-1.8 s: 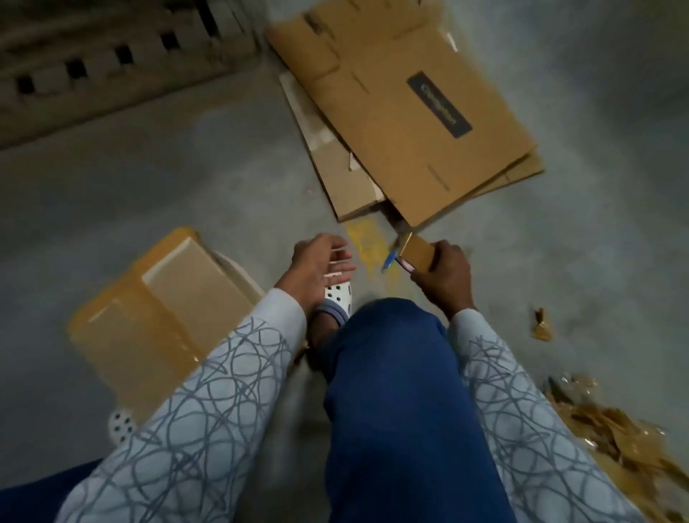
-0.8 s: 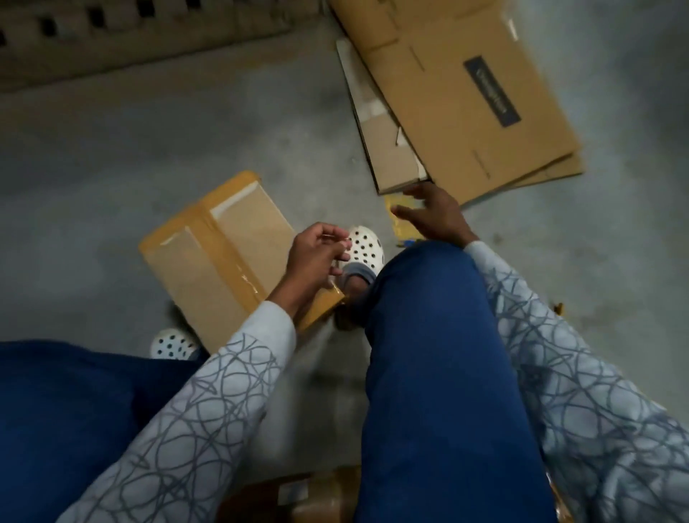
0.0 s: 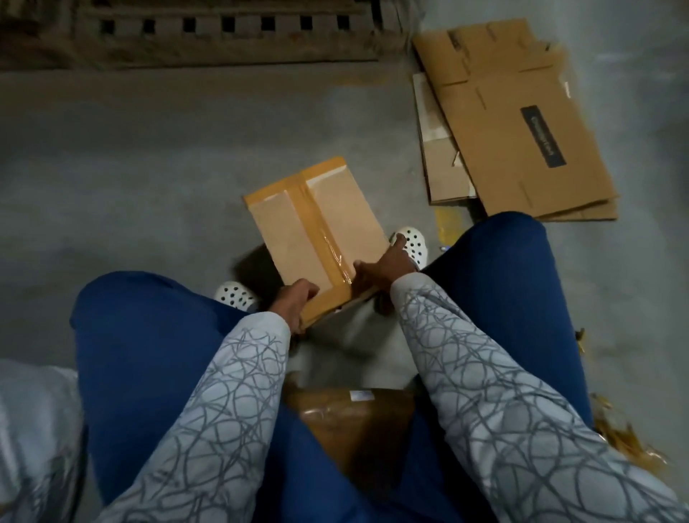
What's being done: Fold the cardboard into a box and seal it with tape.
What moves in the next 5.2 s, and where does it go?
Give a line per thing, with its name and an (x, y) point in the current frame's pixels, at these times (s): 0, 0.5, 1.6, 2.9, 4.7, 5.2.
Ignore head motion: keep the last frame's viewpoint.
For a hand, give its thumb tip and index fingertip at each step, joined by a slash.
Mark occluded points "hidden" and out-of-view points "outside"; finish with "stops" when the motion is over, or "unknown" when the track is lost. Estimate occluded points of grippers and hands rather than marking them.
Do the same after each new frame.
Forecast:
small taped cardboard box: (318, 239) (328, 259) (312, 228) (313, 217) (316, 221) (327, 235)
left hand: (318, 288)/(313, 296) (254, 221)/(251, 233) (255, 287)/(257, 286) (308, 229)/(302, 192) (235, 265)/(252, 284) unknown
right hand: (355, 264)/(397, 241) (370, 185)/(382, 182) (372, 290)/(362, 286) (303, 218)/(305, 188) (361, 236)/(370, 252) unknown

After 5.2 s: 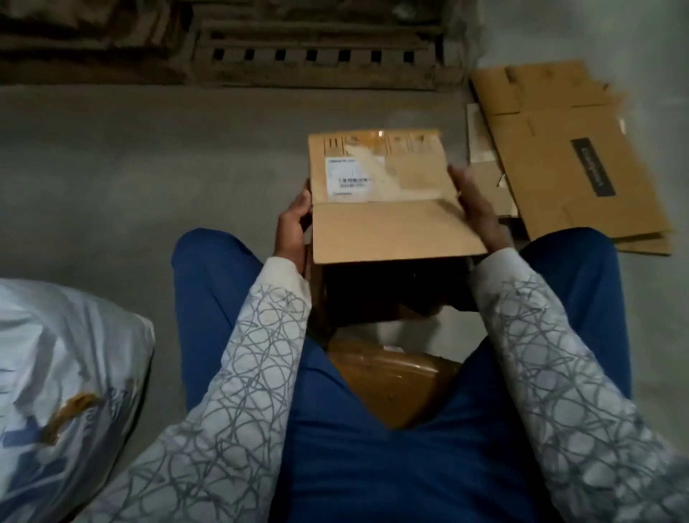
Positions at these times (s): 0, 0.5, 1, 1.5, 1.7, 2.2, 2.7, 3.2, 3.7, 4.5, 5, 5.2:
small taped cardboard box: (374, 222) (389, 236) (383, 242) (377, 208) (377, 212) (377, 203) (376, 208) (375, 215) (377, 207) (375, 214) stops

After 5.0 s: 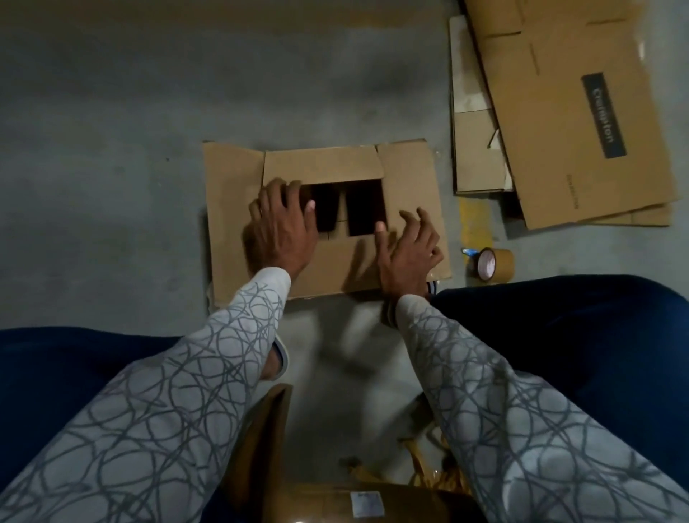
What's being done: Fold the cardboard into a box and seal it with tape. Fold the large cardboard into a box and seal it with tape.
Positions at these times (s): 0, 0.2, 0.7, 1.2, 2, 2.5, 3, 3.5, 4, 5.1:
small taped cardboard box: (328, 219) (327, 218) (332, 212) (334, 215) (329, 217) (325, 218) (326, 217) (326, 217) (322, 190) (308, 6)
left hand: (310, 204)/(297, 190) (307, 218)/(279, 187) (309, 250)/(269, 214) (297, 277)/(276, 221) (304, 282)/(285, 221) (346, 250)/(322, 178) (332, 234)/(314, 195) (343, 283)/(324, 246) (319, 246)/(325, 215) (326, 89)/(307, 39)
right hand: (382, 225)/(403, 213) (355, 278)/(393, 233) (423, 233)/(430, 235) (388, 255)/(397, 228) (373, 282)/(381, 230) (393, 254)/(400, 226) (343, 271)/(346, 247) (349, 284)/(360, 255) (363, 253)/(347, 217) (328, 93)/(340, 43)

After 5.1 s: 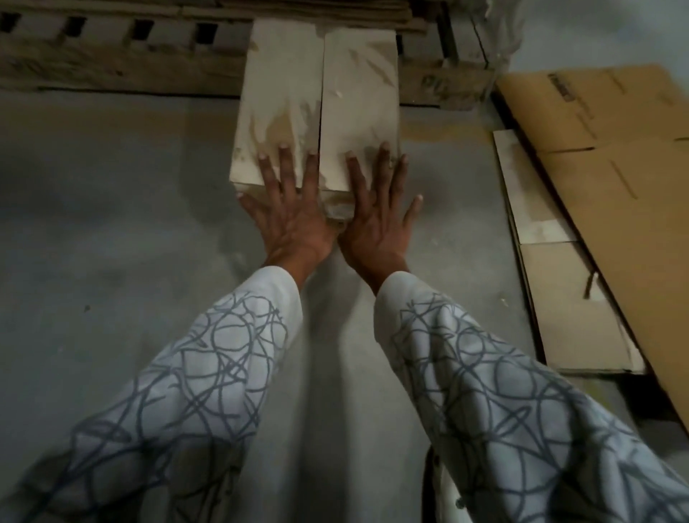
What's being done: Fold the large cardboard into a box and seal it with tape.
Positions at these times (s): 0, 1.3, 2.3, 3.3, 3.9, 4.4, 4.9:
small taped cardboard box: (319, 116) (310, 131) stops
large brown Crompton carton: (619, 183) outside hidden hidden hidden hidden hidden
left hand: (337, 215)/(311, 150) (588, 385)/(586, 382) unknown
right hand: (340, 220)/(360, 156) outside unknown

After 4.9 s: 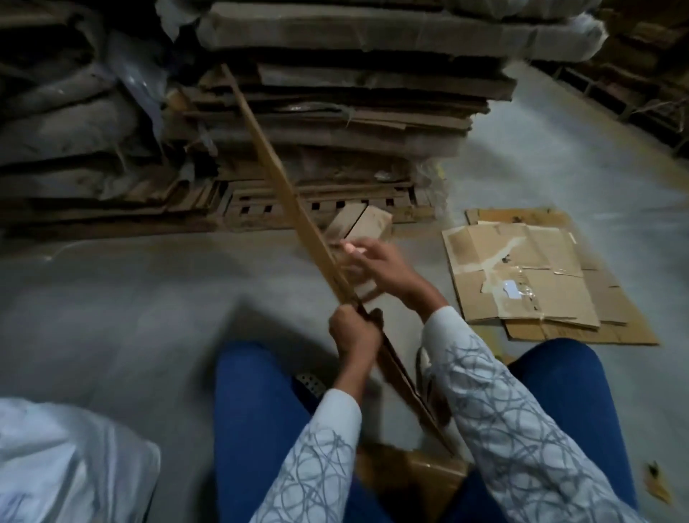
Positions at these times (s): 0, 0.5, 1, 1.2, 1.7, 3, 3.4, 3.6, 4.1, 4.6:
large brown Crompton carton: (334, 275) (338, 295) (358, 289) (360, 288) (348, 304) (385, 307) (385, 295) (376, 292) (369, 296) (388, 303)
left hand: (378, 310)/(374, 311) (370, 313)/(370, 320) (361, 291)/(364, 303) (360, 290)/(363, 303) (342, 359)/(342, 350) (321, 340)/(318, 334) (317, 329)/(312, 326) (314, 332)/(311, 328) (285, 311)/(295, 330) (329, 338)/(321, 333)
right hand: (346, 248)/(340, 248) (390, 332)/(379, 335) (388, 326)/(382, 328) (394, 322)/(392, 327) (460, 314)/(461, 320) (435, 378)/(435, 374) (441, 366)/(454, 358) (423, 361)/(439, 352) (394, 355)/(400, 341) (411, 361)/(415, 365)

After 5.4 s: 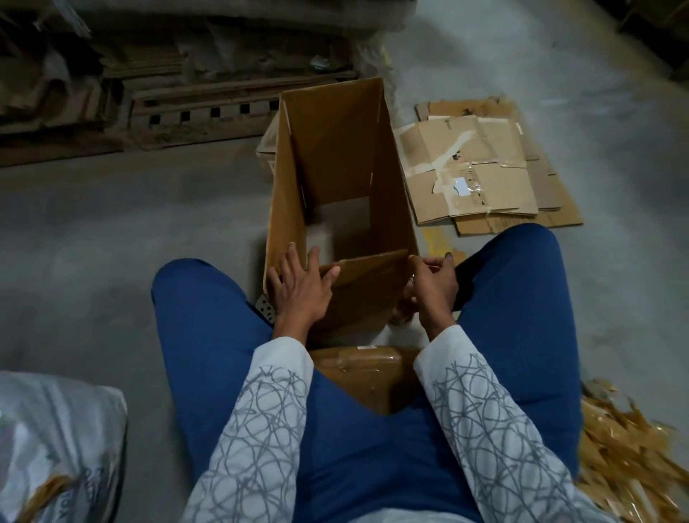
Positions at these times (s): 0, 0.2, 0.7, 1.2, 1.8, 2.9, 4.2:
large brown Crompton carton: (339, 216) (337, 209) (336, 205) (337, 203) (334, 201) (341, 210) (345, 207)
left hand: (334, 266)/(316, 247) (337, 259)/(324, 249) (337, 257)/(329, 249) (338, 247)/(334, 219) (321, 177)/(322, 147) (305, 146)/(305, 122) (298, 273)/(279, 230)
right hand: (415, 253)/(425, 258) (414, 263)/(421, 266) (410, 278)/(417, 276) (353, 300)/(359, 265) (340, 188)/(336, 157) (362, 129)/(362, 103) (330, 318)/(337, 281)

